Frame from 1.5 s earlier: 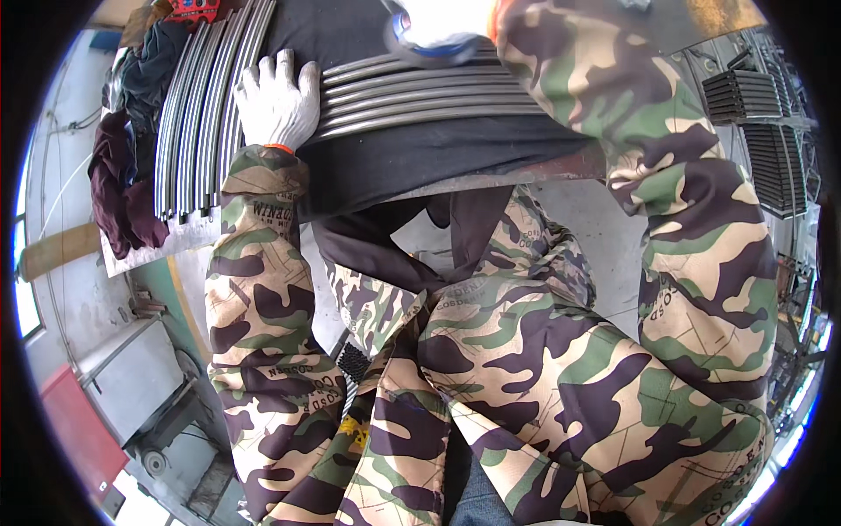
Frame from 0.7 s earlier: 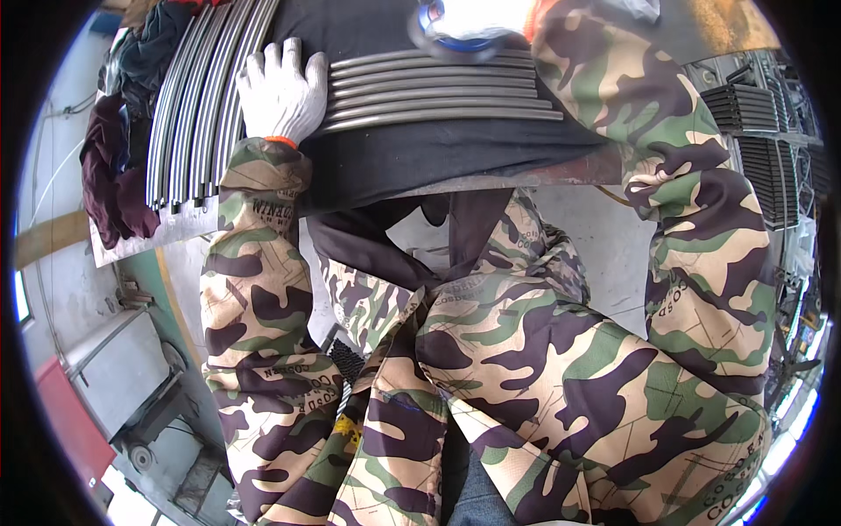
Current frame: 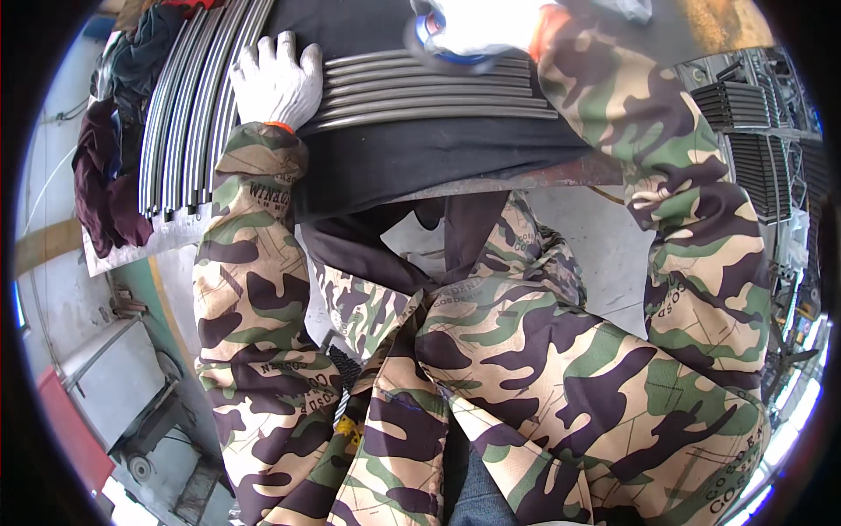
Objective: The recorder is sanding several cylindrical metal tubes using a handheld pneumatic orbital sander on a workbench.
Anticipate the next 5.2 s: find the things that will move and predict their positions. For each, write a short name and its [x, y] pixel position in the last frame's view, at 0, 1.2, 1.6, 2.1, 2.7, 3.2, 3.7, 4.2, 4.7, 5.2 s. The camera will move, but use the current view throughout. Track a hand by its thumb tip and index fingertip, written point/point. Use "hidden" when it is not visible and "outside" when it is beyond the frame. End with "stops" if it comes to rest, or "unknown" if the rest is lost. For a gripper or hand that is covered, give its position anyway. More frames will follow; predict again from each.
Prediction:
blue and orange pneumatic orbital sander: [452, 37] [487, 41] [497, 41] [461, 41] [450, 31] [446, 35] [447, 39] [495, 42] [481, 42] [443, 26]
left hand: [308, 56]/[298, 45] [317, 65]/[305, 41] [309, 49]/[313, 31] [322, 47]/[293, 26] [326, 46]/[292, 22] [342, 56]/[301, 19] [337, 56]/[314, 20] [335, 58]/[293, 23] [333, 52]/[291, 24] [334, 44]/[307, 19]
right hand: [437, 16]/[432, 5] [477, 20]/[473, 8] [489, 26]/[487, 10] [452, 26]/[451, 13] [438, 11]/[434, 0] [435, 11]/[432, 0] [434, 14]/[433, 2] [490, 20]/[486, 7] [474, 24]/[470, 10] [426, 7]/outside

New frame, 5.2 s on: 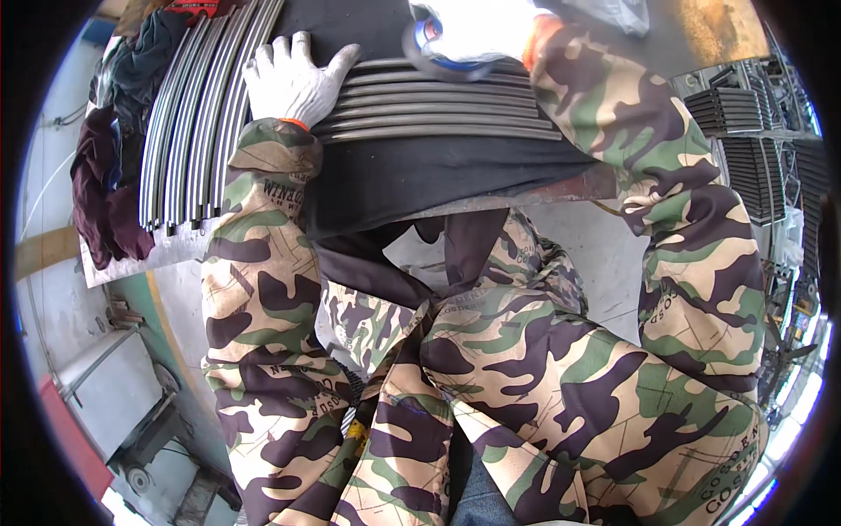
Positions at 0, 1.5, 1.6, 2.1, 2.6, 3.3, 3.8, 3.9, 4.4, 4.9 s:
blue and orange pneumatic orbital sander: [449, 45] [507, 58] [501, 67] [456, 70] [439, 64] [462, 105] [418, 88] [412, 73] [416, 99] [412, 84]
row of six metal tubes: [431, 100] [425, 106] [421, 108] [425, 116] [424, 121] [420, 129] [414, 124] [416, 114] [398, 131] [415, 117]
left hand: [338, 57]/[311, 31] [334, 66]/[295, 41] [327, 72]/[290, 47] [328, 84]/[298, 65] [330, 95]/[300, 71] [327, 101]/[299, 78] [327, 73]/[305, 53] [327, 70]/[306, 52] [336, 78]/[317, 53] [332, 63]/[313, 46]
right hand: [434, 26]/[432, 14] [501, 47]/[497, 35] [495, 54]/[493, 42] [445, 68]/[433, 44] [422, 54]/[408, 35] [447, 95]/[436, 70] [404, 76]/[390, 52] [391, 61]/[381, 39] [401, 90]/[389, 65] [398, 81]/[385, 56]

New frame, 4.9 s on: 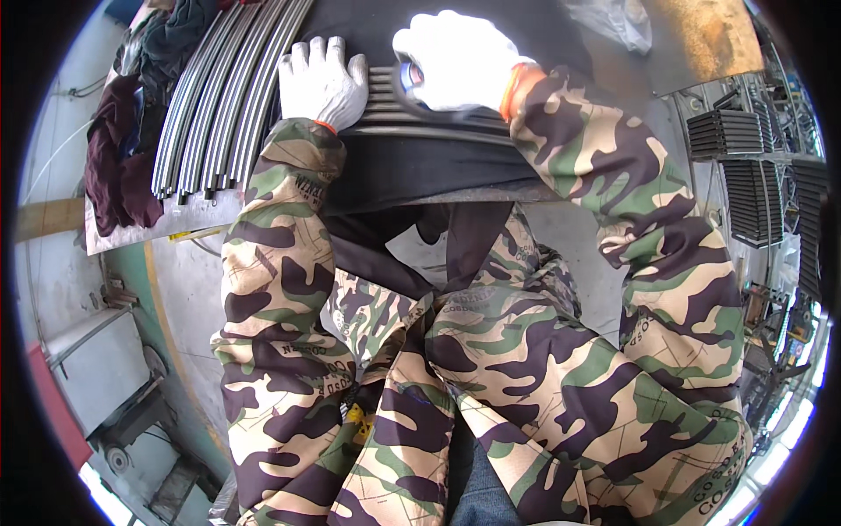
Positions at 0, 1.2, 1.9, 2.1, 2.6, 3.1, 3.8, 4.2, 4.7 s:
blue and orange pneumatic orbital sander: [428, 82] [495, 87] [471, 81] [450, 82] [455, 87] [507, 82] [464, 81] [453, 62] [530, 44]
left hand: [353, 57]/[336, 39] [350, 79]/[329, 52] [352, 83]/[329, 56] [353, 81]/[331, 56] [354, 79]/[332, 52] [341, 62]/[339, 47] [362, 59]/[338, 38] [355, 74]/[337, 49] [363, 142]/[327, 68]
right hand: [415, 78]/[405, 54] [483, 77]/[482, 62] [458, 67]/[459, 52] [438, 65]/[437, 50] [446, 67]/[445, 49] [492, 73]/[497, 57] [455, 64]/[458, 49] [446, 49]/[442, 33] [520, 31]/[517, 16]

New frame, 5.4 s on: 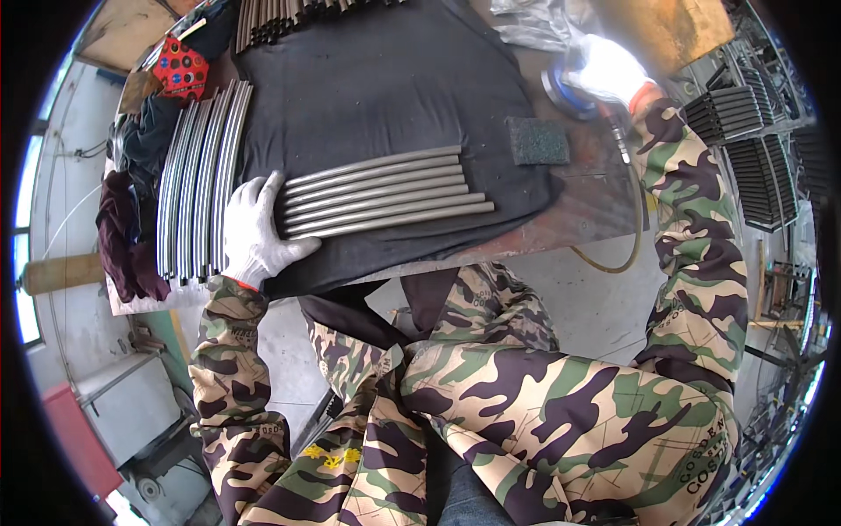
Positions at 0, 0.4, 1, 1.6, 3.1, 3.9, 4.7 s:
dark green scouring pad: [537, 141] [537, 141] [519, 120] [574, 109] [329, 192] [426, 156] [426, 168]
left hand: [304, 240]/[277, 171] [316, 237]/[274, 177] [326, 230]/[285, 171] [329, 231]/[288, 177] [316, 209]/[280, 169] [301, 225]/[273, 181] [300, 220]/[283, 182]
right hand: [566, 73]/[570, 52] [543, 78]/[548, 43] [513, 123]/[515, 82] [566, 126]/[569, 82] [344, 200]/[329, 162] [434, 172]/[413, 128] [443, 187]/[409, 138]

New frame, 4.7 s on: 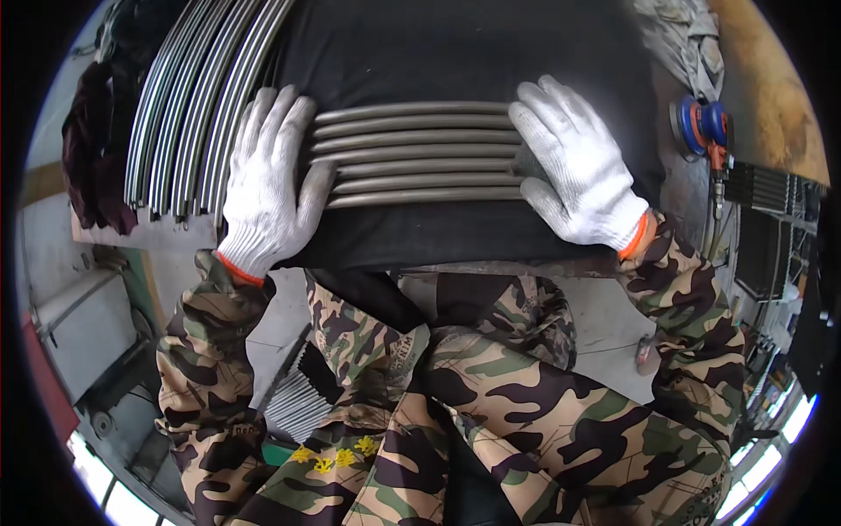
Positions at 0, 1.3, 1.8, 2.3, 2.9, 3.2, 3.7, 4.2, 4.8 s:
row of six metal tubes: [414, 154] [419, 123] [420, 118] [444, 115] [446, 115] [459, 116] [453, 113] [427, 114] [418, 116]
dark green scouring pad: [528, 160] [497, 157] [463, 157] [581, 136] hidden hidden hidden [532, 105] [415, 116]
left hand: [319, 161]/[304, 101] [329, 106]/[309, 58] [337, 98]/[319, 54] [346, 112]/[329, 57] [313, 112]/[307, 62] [316, 156]/[288, 86] [316, 145]/[294, 86] [305, 153]/[289, 92] [309, 131]/[287, 76]
right hand: [529, 180]/[519, 107] [513, 175]/[488, 102] [469, 173]/[428, 114] [575, 149]/[569, 89] [387, 185]/[355, 121] [346, 182]/[313, 127] [381, 168]/[370, 106] [521, 116]/[528, 63] [415, 122]/[421, 68]

